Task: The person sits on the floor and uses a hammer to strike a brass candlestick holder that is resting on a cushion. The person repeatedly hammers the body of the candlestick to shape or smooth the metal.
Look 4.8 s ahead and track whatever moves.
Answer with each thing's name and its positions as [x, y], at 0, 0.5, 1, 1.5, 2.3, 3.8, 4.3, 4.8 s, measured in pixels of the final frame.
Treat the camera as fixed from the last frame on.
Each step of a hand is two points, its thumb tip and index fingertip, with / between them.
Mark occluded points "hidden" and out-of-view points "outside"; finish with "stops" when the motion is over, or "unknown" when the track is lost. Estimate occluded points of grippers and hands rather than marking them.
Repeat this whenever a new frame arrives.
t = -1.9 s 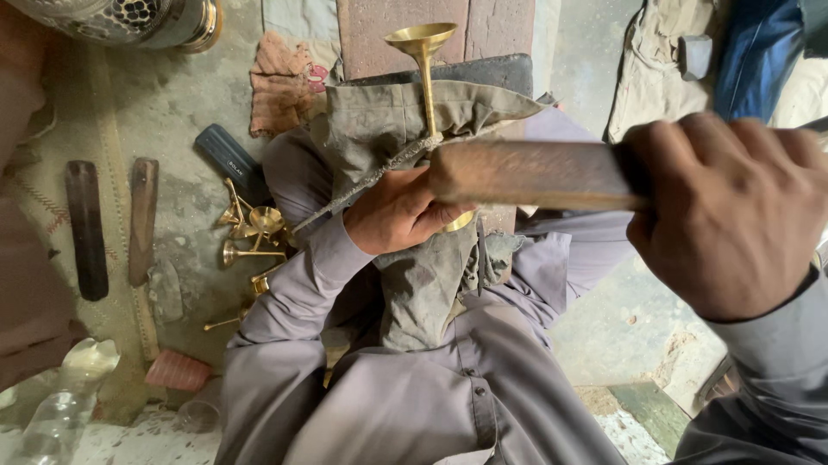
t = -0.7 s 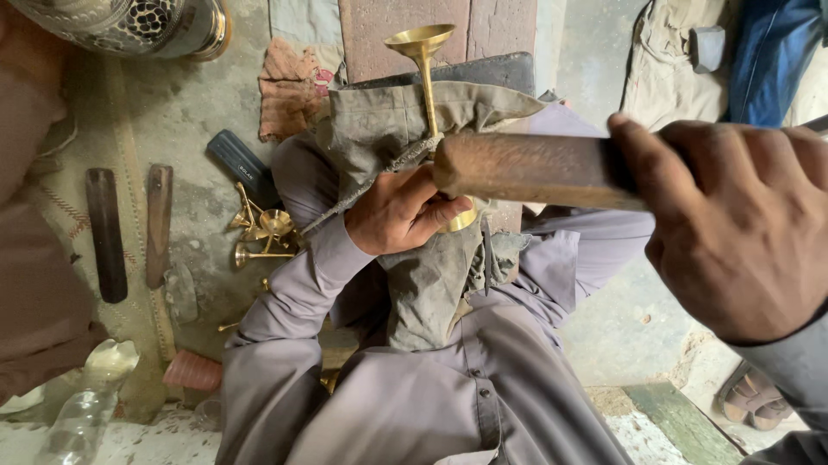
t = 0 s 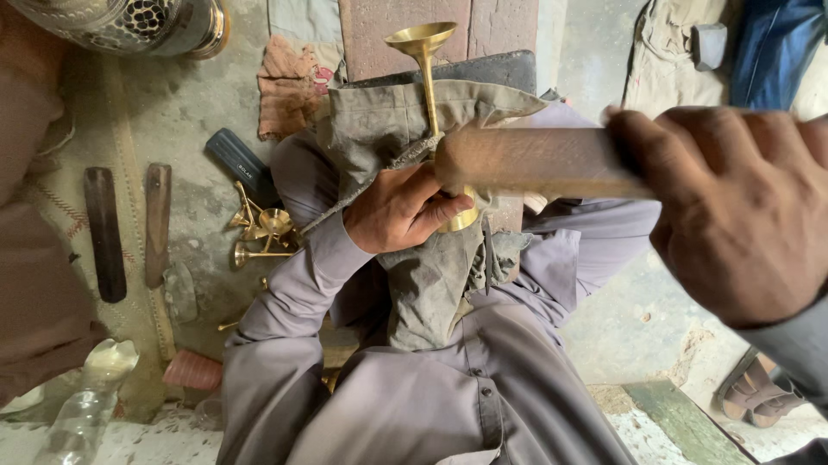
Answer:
flat wooden mallet stick: [634, 164] [636, 155] [665, 151] [713, 128] [712, 130] [664, 204] [669, 233] [721, 187]
small metal chisel: hidden hidden [466, 179] [471, 179] [468, 179] [408, 182] [346, 218] [437, 210]
left hand: [469, 208]/[462, 177] [471, 211]/[474, 173] [470, 209]/[471, 170] [470, 207]/[473, 171] [470, 210]/[474, 168] [438, 188]/[435, 173] [383, 226]/[364, 211] [458, 233]/[438, 213]
right hand: [673, 181]/[659, 95] [649, 157]/[649, 114] [664, 176]/[668, 102] [658, 157]/[676, 83] [626, 177]/[650, 104] [700, 219]/[694, 179] [622, 240]/[630, 234] [651, 234]/[701, 192]

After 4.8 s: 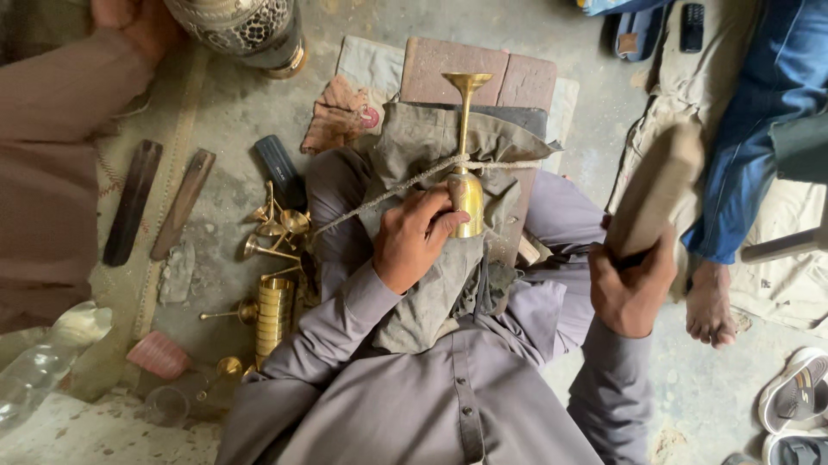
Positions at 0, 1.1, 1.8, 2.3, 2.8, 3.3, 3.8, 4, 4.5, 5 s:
flat wooden mallet stick: [643, 213] [591, 168] [577, 144] [586, 146] [566, 134] [608, 162] [606, 184] [584, 190] [604, 195] [605, 140]
small metal chisel: [454, 194] [426, 159] [441, 174] [445, 178] [448, 179] [448, 183] [452, 183] [450, 176] [462, 181] [456, 163]
left hand: [466, 214]/[454, 198] [445, 181]/[433, 165] [456, 196]/[438, 188] [462, 198]/[442, 187] [463, 199]/[445, 188] [464, 201]/[445, 187] [462, 201]/[450, 185] [461, 200]/[454, 178] [468, 206]/[456, 185] [473, 186]/[457, 165]
right hand: [600, 247]/[631, 216] [608, 170]/[598, 132] [596, 152]/[570, 106] [589, 146]/[565, 111] [585, 133]/[565, 103] [588, 146]/[571, 126] [599, 183]/[583, 150] [606, 198]/[593, 161] [605, 185]/[588, 161] [612, 139]/[606, 105]

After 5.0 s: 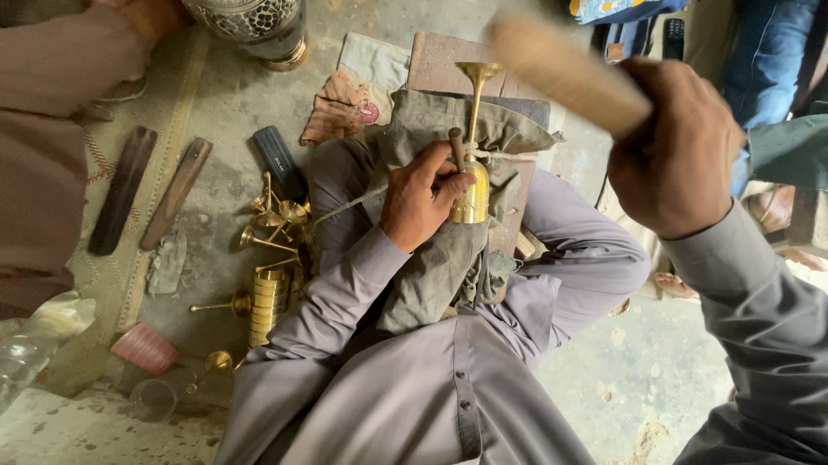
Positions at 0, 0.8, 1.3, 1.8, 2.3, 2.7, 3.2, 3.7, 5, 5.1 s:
flat wooden mallet stick: [627, 114] [632, 78] [634, 86] [656, 154] [609, 242] [520, 318] [517, 292] [515, 275] [618, 116] [621, 83]
small metal chisel: [458, 152] [464, 153] [465, 155] [468, 164] [415, 171] [427, 209] [411, 214] [384, 185] [449, 161] [444, 155]
left hand: [476, 175]/[459, 154] [478, 175]/[462, 153] [477, 179]/[464, 156] [476, 185]/[464, 156] [423, 185]/[425, 173] [452, 218]/[439, 207] [436, 210]/[427, 192] [397, 199]/[391, 189] [464, 180]/[445, 156] [464, 180]/[444, 157]
right hand: [628, 118]/[622, 81] [632, 98]/[620, 62] [631, 110]/[619, 80] [628, 157]/[619, 123] [569, 261]/[602, 247] [429, 312]/[468, 258] [430, 308]/[457, 242] [499, 286]/[511, 263] [628, 113]/[617, 75] [615, 104]/[618, 57]

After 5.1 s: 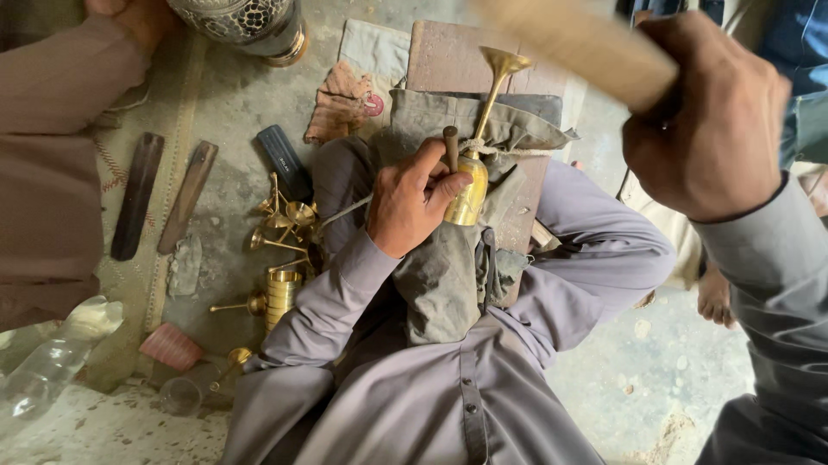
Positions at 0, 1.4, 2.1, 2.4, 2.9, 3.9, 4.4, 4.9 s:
flat wooden mallet stick: [647, 80] [649, 130] [646, 156] [604, 212] [615, 203] [671, 179] [646, 205] [646, 207]
small metal chisel: [452, 150] [458, 163] [457, 166] [413, 149] [413, 156] [509, 184] [521, 180] [521, 180]
left hand: [472, 177]/[451, 152] [475, 185]/[451, 168] [470, 189]/[453, 169] [432, 167]/[417, 151] [430, 178]/[419, 155] [505, 206]/[513, 173] stops
right hand: [641, 97]/[646, 43] [644, 133]/[647, 119] [644, 155]/[659, 148] [588, 195]/[579, 163] [610, 195]/[610, 177] [700, 213]/[688, 156] [641, 220]/[654, 180] [641, 222]/[655, 182]

